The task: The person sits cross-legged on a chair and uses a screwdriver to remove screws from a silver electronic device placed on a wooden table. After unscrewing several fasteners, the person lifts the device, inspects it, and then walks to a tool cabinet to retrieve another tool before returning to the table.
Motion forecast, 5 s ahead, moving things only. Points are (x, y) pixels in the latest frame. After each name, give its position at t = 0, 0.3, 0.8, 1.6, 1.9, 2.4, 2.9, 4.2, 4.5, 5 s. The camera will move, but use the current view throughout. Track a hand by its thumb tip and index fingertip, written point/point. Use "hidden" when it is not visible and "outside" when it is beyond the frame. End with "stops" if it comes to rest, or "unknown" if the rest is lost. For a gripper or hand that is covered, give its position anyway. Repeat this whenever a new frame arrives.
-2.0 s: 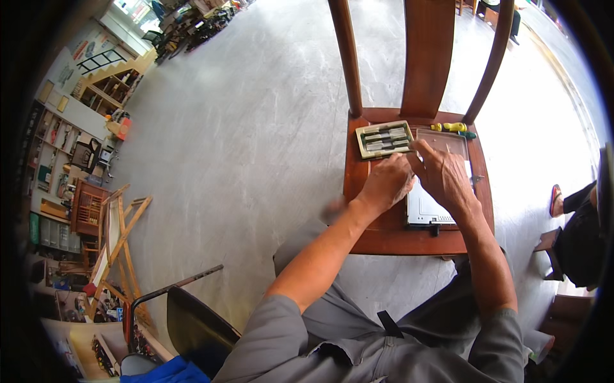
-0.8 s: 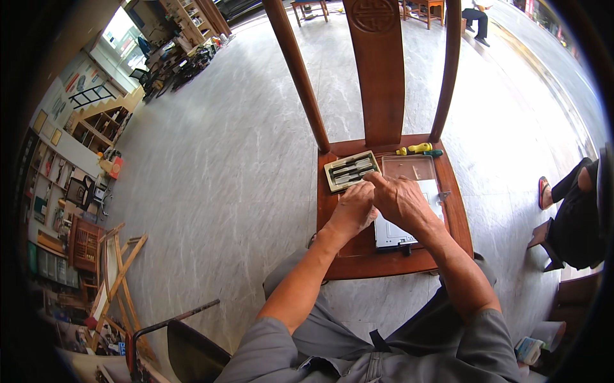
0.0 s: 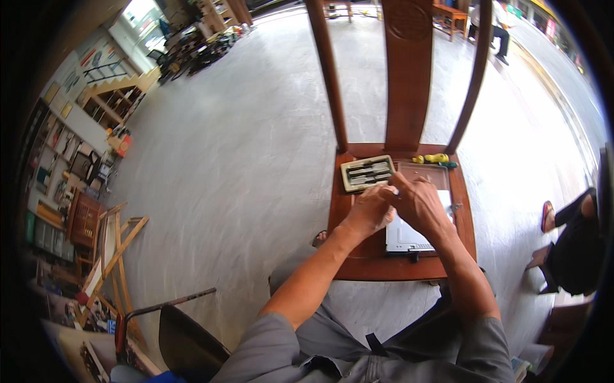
black precision screwdriver: hidden (396, 185) (400, 184) (415, 186) (442, 174) (450, 175) (456, 189) (458, 224) (470, 223) (434, 231)
left hand: (391, 208)/(395, 198) (395, 206)/(397, 191) (395, 205)/(399, 192) (391, 203)/(389, 198) (391, 202)/(386, 198) (408, 166)/(401, 164) (405, 186)/(399, 182) (415, 226)/(414, 220) stops
right hand: (393, 192)/(395, 187) (401, 188)/(399, 182) (402, 187)/(402, 180) (419, 175)/(417, 169) (450, 162)/(447, 156) (458, 162)/(456, 156) (461, 174)/(459, 168) (463, 209)/(460, 202) (479, 210)/(477, 204) (442, 219)/(441, 214)

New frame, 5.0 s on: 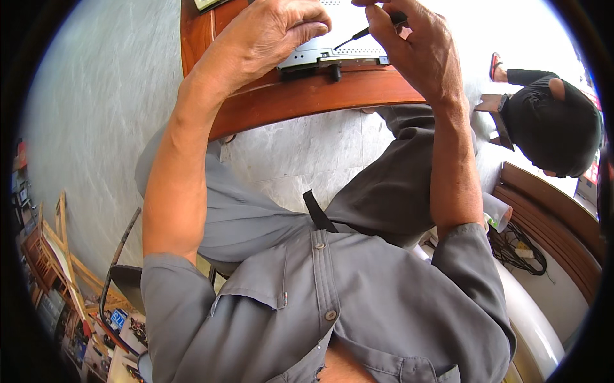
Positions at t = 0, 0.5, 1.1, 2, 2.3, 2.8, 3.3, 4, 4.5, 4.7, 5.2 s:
black precision screwdriver: (366, 32) (351, 36) (344, 37) (339, 40) (339, 40) (343, 40) (358, 28) (342, 41) (375, 26) (370, 23) (350, 32)
left hand: (325, 28)/(322, 25) (340, 40)/(337, 37) (340, 40)/(343, 43) (337, 36)/(342, 45) (343, 35)/(341, 42) (344, 36)/(342, 46) (346, 34)/(359, 50) (299, 36)/(366, 44) (356, 45)/(369, 39) (352, 44)/(367, 40) (353, 44)/(357, 37)
right hand: (378, 11)/(374, 4) (359, 13)/(353, 7) (347, 14)/(340, 8) (328, 13)/(334, 10) (336, 12)/(338, 10) (336, 15)/(338, 9) (332, 15)/(337, 9) (330, 18)/(335, 5) (346, 24)/(382, 37) (344, 23)/(376, 34) (343, 24)/(383, 33)

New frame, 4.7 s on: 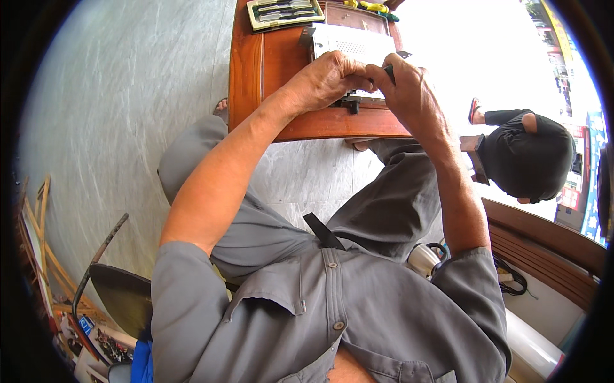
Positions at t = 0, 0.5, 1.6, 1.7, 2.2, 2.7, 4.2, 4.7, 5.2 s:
black precision screwdriver: (386, 72) (369, 76) (353, 66) (354, 66) (362, 66) (361, 65) (358, 67) (365, 66) (357, 69)
left hand: (370, 86)/(380, 84) (370, 86)/(373, 81) (365, 77)/(364, 69) (366, 78)/(367, 69) (365, 76)/(363, 66) (364, 73)/(366, 63) (363, 70)/(362, 63) (367, 71)/(365, 63) (363, 75)/(370, 69)
right hand: (369, 69)/(388, 80) (366, 70)/(392, 80) (355, 62)/(371, 60) (356, 61)/(368, 58) (363, 61)/(374, 59) (362, 54)/(382, 60) (362, 54)/(382, 61) (357, 54)/(385, 63) (362, 58)/(374, 59)

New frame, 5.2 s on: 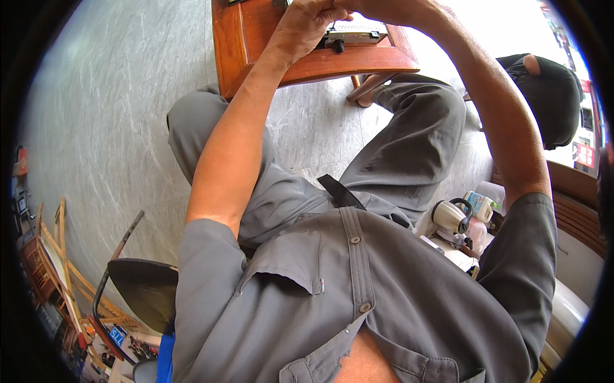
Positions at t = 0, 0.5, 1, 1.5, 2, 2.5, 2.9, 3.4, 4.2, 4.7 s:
left hand: (347, 19)/(353, 13) (352, 15)/(351, 9) (346, 17)/(344, 14) (348, 18)/(354, 9) (351, 15)/(351, 9) (346, 17)/(345, 7) (350, 17)/(352, 9) (351, 16)/(351, 8) (330, 26)/(331, 21) (323, 21)/(327, 21)
right hand: (341, 2)/(354, 2) (346, 1)/(358, 2) (332, 2)/(361, 2) outside/(358, 2) outside/(359, 0) outside/(363, 1) (338, 1)/outside outside (339, 1)/(346, 3) (347, 4)/outside

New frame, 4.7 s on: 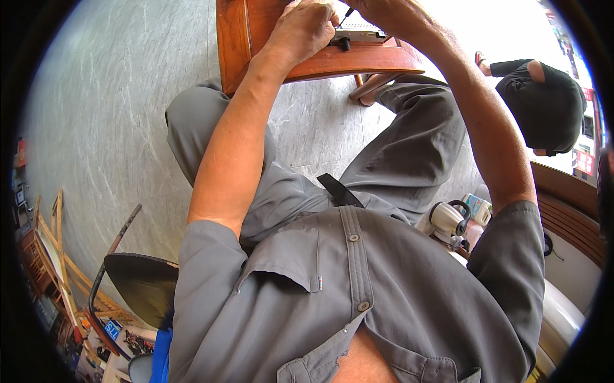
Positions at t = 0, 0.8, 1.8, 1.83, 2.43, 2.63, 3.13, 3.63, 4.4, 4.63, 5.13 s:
black precision screwdriver: (349, 11) (354, 9) (360, 15) (361, 16) (356, 14) (355, 14) (353, 12) (358, 2) (405, 3) (412, 2) (410, 7)
left hand: (328, 17)/(332, 17) (330, 20)/(336, 16) (332, 25)/(336, 17) (332, 25)/(335, 18) (330, 23)/(334, 14) (333, 21)/(338, 10) (332, 21)/(334, 14) (340, 20)/(332, 15) outside outside outside
right hand: (353, 1)/outside (355, 7)/outside (364, 9)/(360, 9) (367, 10)/(361, 9) (363, 5)/outside (365, 9)/(357, 0) (362, 6)/outside outside (414, 0)/outside (420, 0)/outside (415, 4)/(415, 3)

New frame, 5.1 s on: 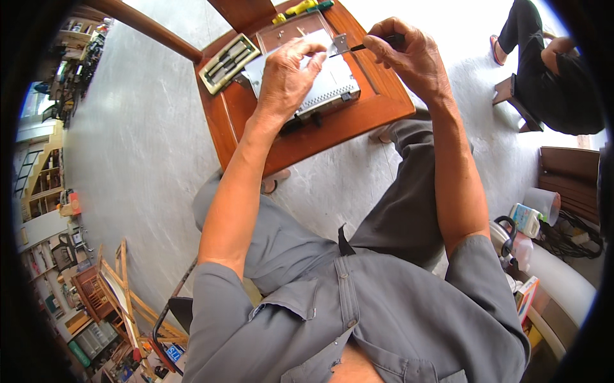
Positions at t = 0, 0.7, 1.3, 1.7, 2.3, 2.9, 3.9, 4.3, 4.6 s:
black precision screwdriver: (363, 47) (371, 53) (363, 58) (363, 59) (361, 60) (356, 63) (360, 59) (362, 57) (364, 55)
left hand: (324, 56)/(322, 49) (348, 75)/(354, 64) (338, 66)/(349, 58) (340, 66)/(349, 58) (350, 65)/(353, 60) (354, 69)/(352, 61) (364, 57)/(365, 52) (366, 59)/(376, 51) (364, 57)/(375, 55)
right hand: (364, 42)/(369, 37) (373, 31)/(379, 39) (358, 35)/(371, 41) (360, 33)/(372, 41) (360, 32)/(369, 42) (347, 44)/(367, 50) (347, 47)/(379, 47) (357, 40)/(384, 43) (351, 44)/(380, 42)

